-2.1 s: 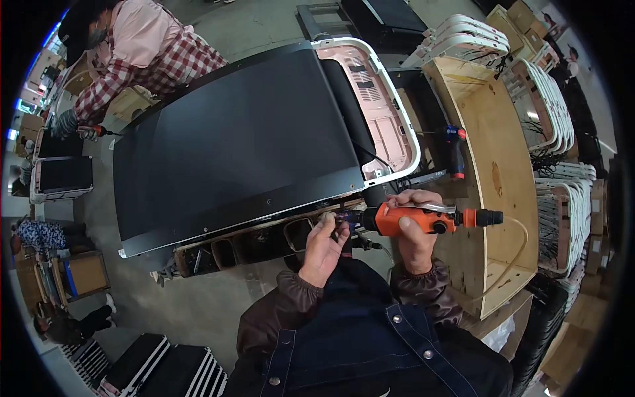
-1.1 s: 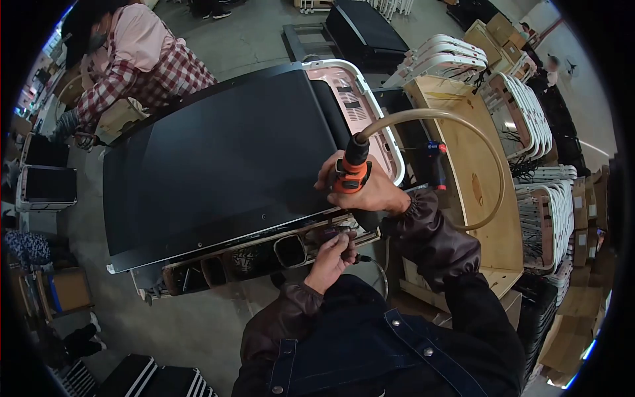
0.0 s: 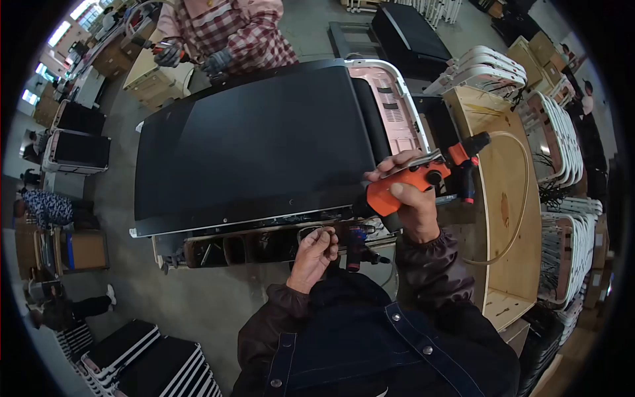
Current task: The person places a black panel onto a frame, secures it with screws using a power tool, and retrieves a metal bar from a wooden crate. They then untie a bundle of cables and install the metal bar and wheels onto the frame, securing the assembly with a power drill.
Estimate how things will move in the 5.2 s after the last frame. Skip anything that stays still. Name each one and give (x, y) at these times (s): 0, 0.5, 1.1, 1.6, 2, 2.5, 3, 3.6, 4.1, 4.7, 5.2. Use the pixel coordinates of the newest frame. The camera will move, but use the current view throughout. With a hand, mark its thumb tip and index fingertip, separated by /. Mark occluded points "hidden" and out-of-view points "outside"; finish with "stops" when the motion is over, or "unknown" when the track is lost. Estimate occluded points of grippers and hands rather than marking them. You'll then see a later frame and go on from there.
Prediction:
orange pneumatic screwdriver: (412, 183) (380, 196) (265, 196) (194, 193) (183, 181) (198, 182) (199, 175) (183, 197) (136, 208) (109, 221) (102, 215)
left hand: (325, 233)/(331, 230) (300, 238)/(308, 236) (234, 225)/(240, 224) (228, 206)/(233, 214) (234, 232)/(242, 232) (225, 237)/(233, 232) (221, 242)/(229, 235) (193, 245)/(200, 241) (159, 239)/(165, 236) (143, 232)/(147, 229) (143, 224)/(147, 224)
right hand: (394, 187)/(398, 159) (373, 192)/(376, 169) (258, 190)/(268, 171) (187, 202)/(182, 183) (179, 209)/(171, 195) (195, 211)/(186, 197) (190, 193)/(185, 167) (179, 203)/(177, 180) (133, 210)/(135, 192) (110, 229)/(108, 212) (103, 227)/(101, 211)

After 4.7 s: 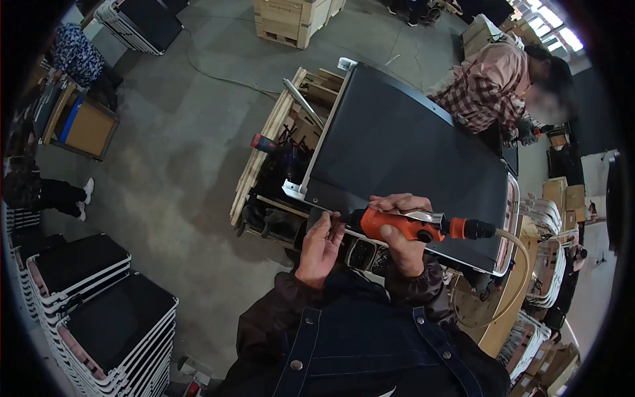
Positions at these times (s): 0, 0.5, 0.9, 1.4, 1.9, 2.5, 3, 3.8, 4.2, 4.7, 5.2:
orange pneumatic screwdriver: (407, 225) (350, 182) (346, 169) (332, 165) (481, 273) (468, 307) (467, 284) hidden hidden hidden hidden
metal roller bar with black wheel: hidden hidden hidden hidden hidden hidden hidden hidden hidden (478, 231) (512, 255)
clear plastic wrapper: hidden hidden hidden hidden hidden hidden hidden hidden hidden (471, 223) (509, 263)
left hand: (321, 215)/(331, 214) (311, 197)/(324, 204) (316, 238)/(328, 234) (337, 257)/(338, 242) (385, 270)/(386, 269) (407, 286)/(402, 285) (439, 309)/(433, 303) (514, 307)/(513, 302) (520, 250)/(520, 247) (515, 248)/(514, 246) (519, 250)/(521, 247)
right hand: (381, 229)/(401, 205) (318, 194)/(329, 165) (309, 190)/(317, 166) (308, 192)/(305, 169) (469, 278)/(478, 257) (466, 308)/(468, 303) (466, 286)/(467, 282) (510, 285)/(508, 283) (485, 262)/(484, 262) (475, 224)/(471, 225) (512, 260)/(508, 258)

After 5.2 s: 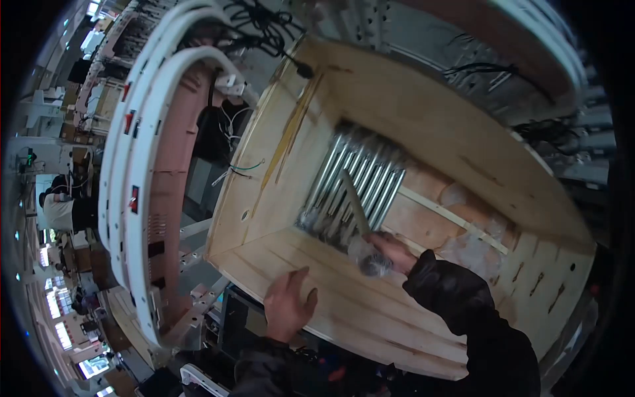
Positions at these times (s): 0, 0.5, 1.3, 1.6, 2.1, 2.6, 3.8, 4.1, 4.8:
metal roller bar with black wheel: (357, 213) outside outside outside outside outside hidden hidden hidden
clear plastic wrapper: (370, 258) outside outside hidden hidden hidden hidden hidden hidden
left hand: (314, 290)/(307, 270) outside outside outside outside outside outside outside outside

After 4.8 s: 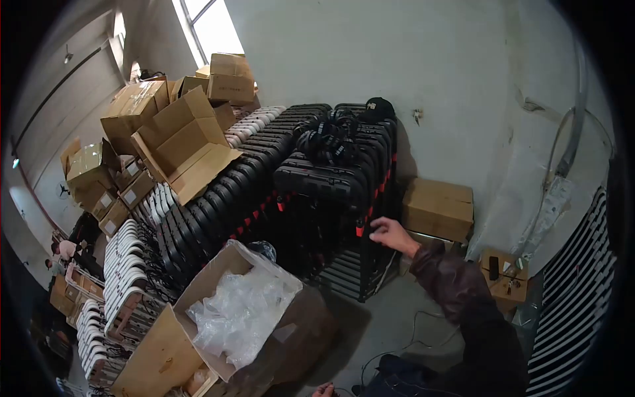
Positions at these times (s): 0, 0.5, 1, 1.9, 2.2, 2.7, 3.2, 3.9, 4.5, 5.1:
bundle of black belts with green tie: (322, 142) (312, 134) (235, 119) hidden hidden hidden hidden hidden hidden hidden
left hand: (327, 370)/(330, 368) (286, 322)/(290, 321) (273, 341)/(279, 338) unknown
right hand: (371, 237)/(372, 227) (315, 146)/(303, 130) (252, 122)/(241, 108) unknown

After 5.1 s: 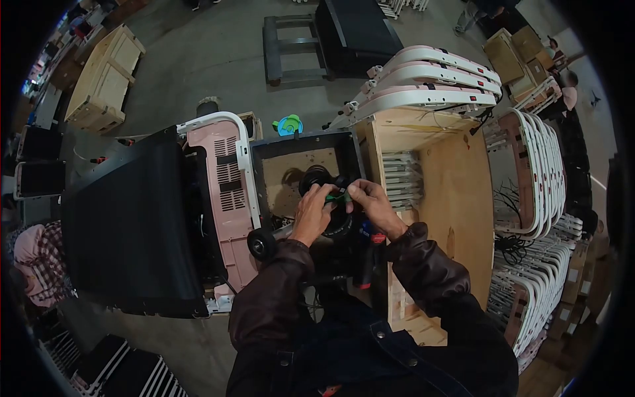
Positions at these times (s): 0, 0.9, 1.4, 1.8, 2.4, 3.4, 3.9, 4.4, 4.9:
metal roller bar with black wheel: (286, 232) (286, 232) (292, 238) (265, 258) (214, 215) (217, 230) stops
bundle of black belts with green tie: (327, 198) (310, 185) (305, 180) (302, 180) (310, 185) (312, 178) (304, 190) (302, 175) (301, 182)
left hand: (332, 204)/(335, 189) (315, 195)/(312, 185) (313, 224)/(309, 212) (282, 254)/(278, 246) (225, 248)/(206, 223) (293, 203)/(292, 201) (281, 219)/(284, 214) (292, 203)/(296, 197) (307, 216)/(299, 208)
right hand: (349, 188)/(348, 196) (318, 173)/(323, 176) (324, 173)/(329, 173) (320, 178)/(325, 177) (316, 193)/(319, 194) (315, 202)/(310, 195) (323, 203)/(315, 195) (332, 187)/(333, 172) (312, 220)/(315, 211)

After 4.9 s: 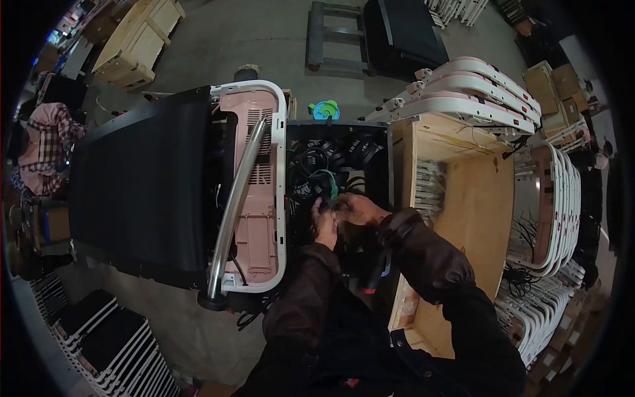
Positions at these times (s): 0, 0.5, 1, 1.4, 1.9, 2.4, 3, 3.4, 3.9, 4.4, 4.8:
metal roller bar with black wheel: (234, 206) (234, 206) (242, 187) (226, 232) (214, 271) (216, 380) (246, 360) (232, 349) (171, 109) (178, 87) (173, 102)
black rubber belt loop: hidden hidden hidden (316, 321) (345, 328) (275, 368) (235, 368) (252, 340) (265, 68) (251, 49) (170, 80)
left hand: (329, 207)/(321, 197) (264, 219)/(244, 204) (252, 195)/(236, 172) (204, 288)/(224, 286) (217, 322)/(228, 323) (219, 394)/(228, 371) (256, 364)/(247, 336) (224, 349)/(223, 322) (178, 125)/(174, 118) (175, 126)/(175, 116) (131, 156)/(125, 151)
right hand: (335, 212)/(339, 203) (355, 225)/(363, 211) (355, 288)/(365, 285) (311, 325)/(324, 320) (338, 337)/(345, 329) (308, 369)/(298, 367) (240, 382)/(249, 375) (245, 355)/(260, 337) (240, 68)/(266, 79) (230, 43)/(259, 54) (157, 93)/(185, 88)

